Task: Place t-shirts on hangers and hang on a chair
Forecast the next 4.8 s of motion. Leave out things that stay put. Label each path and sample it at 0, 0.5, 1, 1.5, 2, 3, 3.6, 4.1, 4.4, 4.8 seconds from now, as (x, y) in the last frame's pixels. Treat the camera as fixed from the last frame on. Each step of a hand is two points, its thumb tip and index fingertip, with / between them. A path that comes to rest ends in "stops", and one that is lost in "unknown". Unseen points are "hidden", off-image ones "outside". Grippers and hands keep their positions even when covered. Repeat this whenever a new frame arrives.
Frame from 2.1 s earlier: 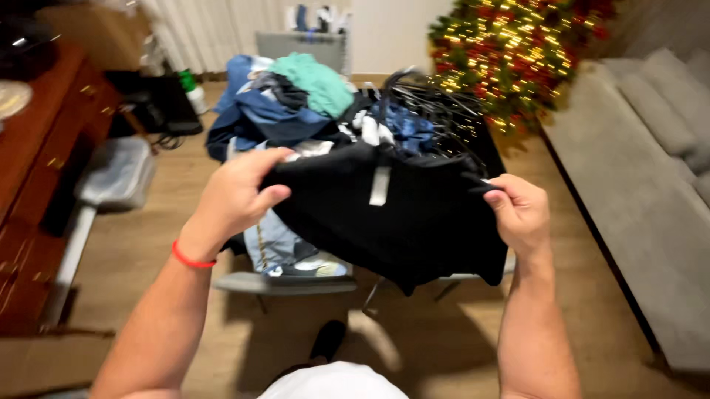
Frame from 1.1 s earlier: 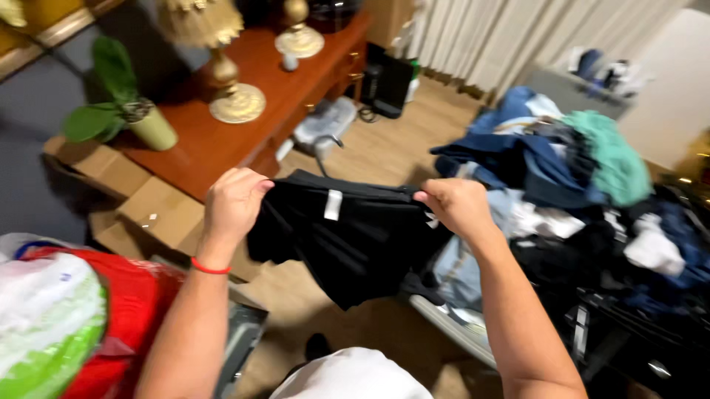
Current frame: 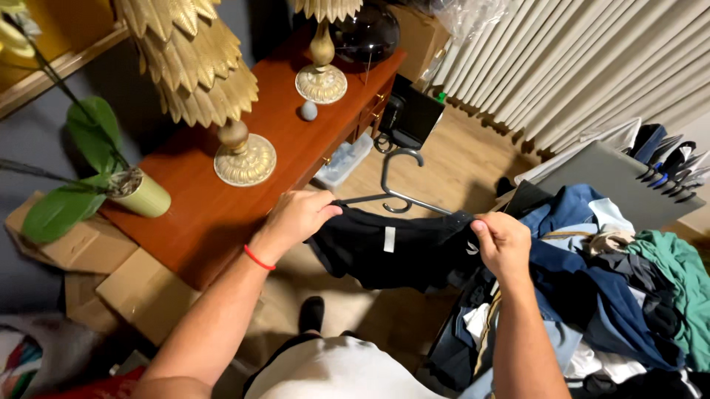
black t-shirt on a dark hanger: (388, 249) (387, 176) (398, 131) (434, 82) (542, 22) outside outside (681, 83) (674, 95) (676, 94)
left hand: (339, 212)/(330, 205) (359, 158)/(354, 155) (364, 122)/(353, 120) (407, 82)/(394, 79) (498, 36)/(483, 34) (643, 14)/(643, 15) (650, 94)/(645, 93) (642, 140)/(637, 138) (628, 147)/(622, 146) (627, 147)/(624, 147)
right hand: (479, 222)/(477, 225) (451, 177)/(453, 178) (483, 145)/(487, 147) (511, 142)/(513, 145) (565, 99)/(564, 111) (664, 63)/(670, 64) (667, 124)/(671, 125) (640, 175)/(645, 175) stops

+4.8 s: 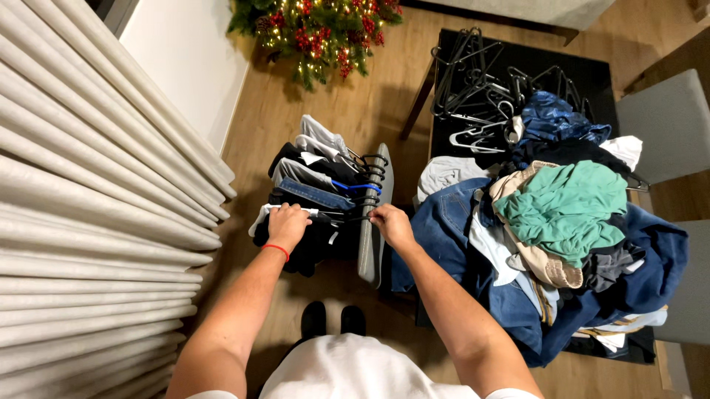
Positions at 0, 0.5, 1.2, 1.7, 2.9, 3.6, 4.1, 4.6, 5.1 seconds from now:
black t-shirt on a dark hanger: (314, 238) (312, 239) (301, 256) (301, 256) hidden hidden hidden hidden hidden
left hand: (310, 221)/(305, 221) (309, 222)/(306, 219) (324, 265)/(315, 268) (278, 323)/(272, 325) outside outside outside outside outside
right hand: (369, 219)/(370, 217) (369, 220)/(371, 218) (367, 292)/(348, 296) (329, 386)/outside outside unknown

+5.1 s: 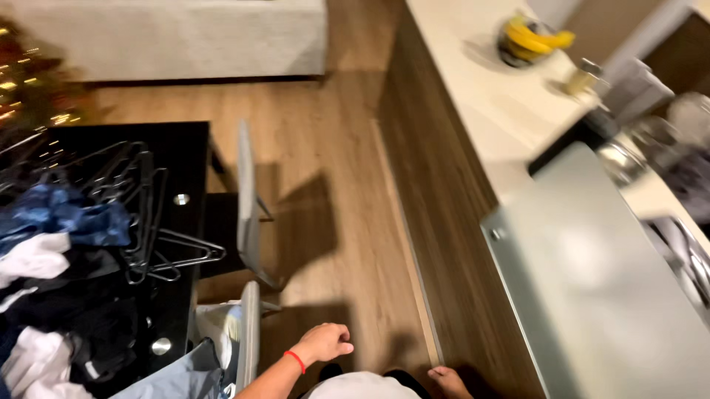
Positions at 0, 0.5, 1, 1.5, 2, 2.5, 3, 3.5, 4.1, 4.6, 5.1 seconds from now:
black t-shirt: (94, 330) (94, 330) (94, 330) (94, 330) (94, 330) (107, 308) (50, 322) (89, 310) (59, 277) (42, 253) (87, 217)
left hand: (351, 353)/(346, 346) (337, 295)/(333, 299) (320, 339)/(321, 348) (266, 291)/(261, 294) (148, 271)/(125, 283) (86, 298)/(88, 312) outside (21, 336)/(41, 340) outside (40, 320)/(25, 316) (11, 331)/(20, 328)
right hand: (427, 376)/(426, 380) (408, 256)/(407, 260) (294, 178)/(292, 182) (184, 208)/(184, 212) (111, 233)/(81, 230) (116, 261)/(67, 272) (113, 269)/(90, 276) (106, 275)/(91, 283) (60, 220)/(42, 227) (12, 178)/(2, 194) (22, 197)/(41, 212)

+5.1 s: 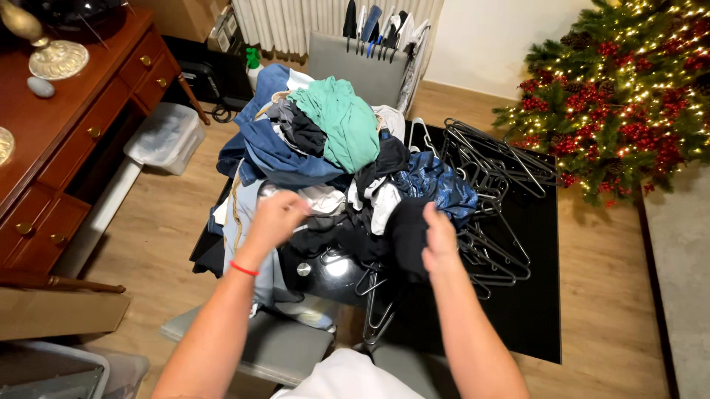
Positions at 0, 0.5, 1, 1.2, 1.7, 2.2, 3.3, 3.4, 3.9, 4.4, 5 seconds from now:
black t-shirt: (410, 238) (366, 241) (296, 237) (273, 236) (188, 235) (97, 278) (106, 280) (110, 282) (67, 313) (9, 317) (1, 291)
left hand: (304, 203)/(306, 207) (313, 244)/(325, 216) (268, 220)/(266, 211) (241, 224)/(242, 214) (41, 258)/(42, 230) (38, 323)/(7, 292) (63, 337)/(57, 318) (49, 321)/(48, 316) outside outside outside
right hand: (432, 201)/(423, 207) (423, 192)/(412, 192) (337, 245)/(340, 233) (307, 268)/(309, 231) (273, 206)/(257, 202) (64, 224)/(62, 232) (62, 209)/(60, 225) (48, 223)/(51, 223) (90, 218)/(88, 218) (31, 216)/(36, 203) (158, 260)/(162, 264)

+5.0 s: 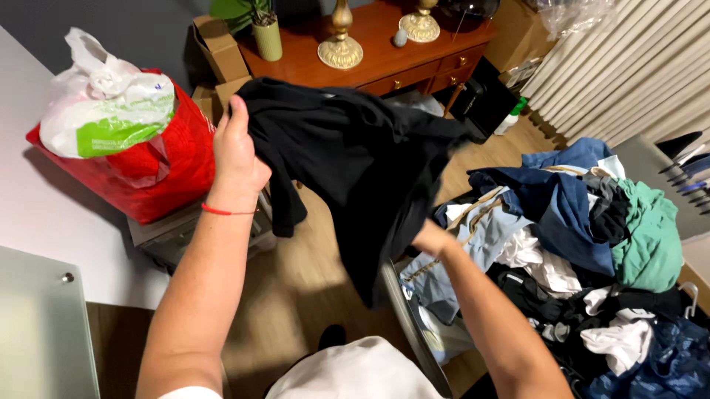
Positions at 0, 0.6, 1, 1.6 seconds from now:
black t-shirt: (349, 161) (329, 213) (359, 177) (387, 117)
left hand: (231, 95)/(245, 88) (287, 116)/(295, 109) (325, 146)/(319, 132) (380, 109)/(378, 108)
right hand: (413, 214)/(402, 216) (403, 210)/(404, 204) (372, 190)/(382, 167) (372, 129)/(380, 118)

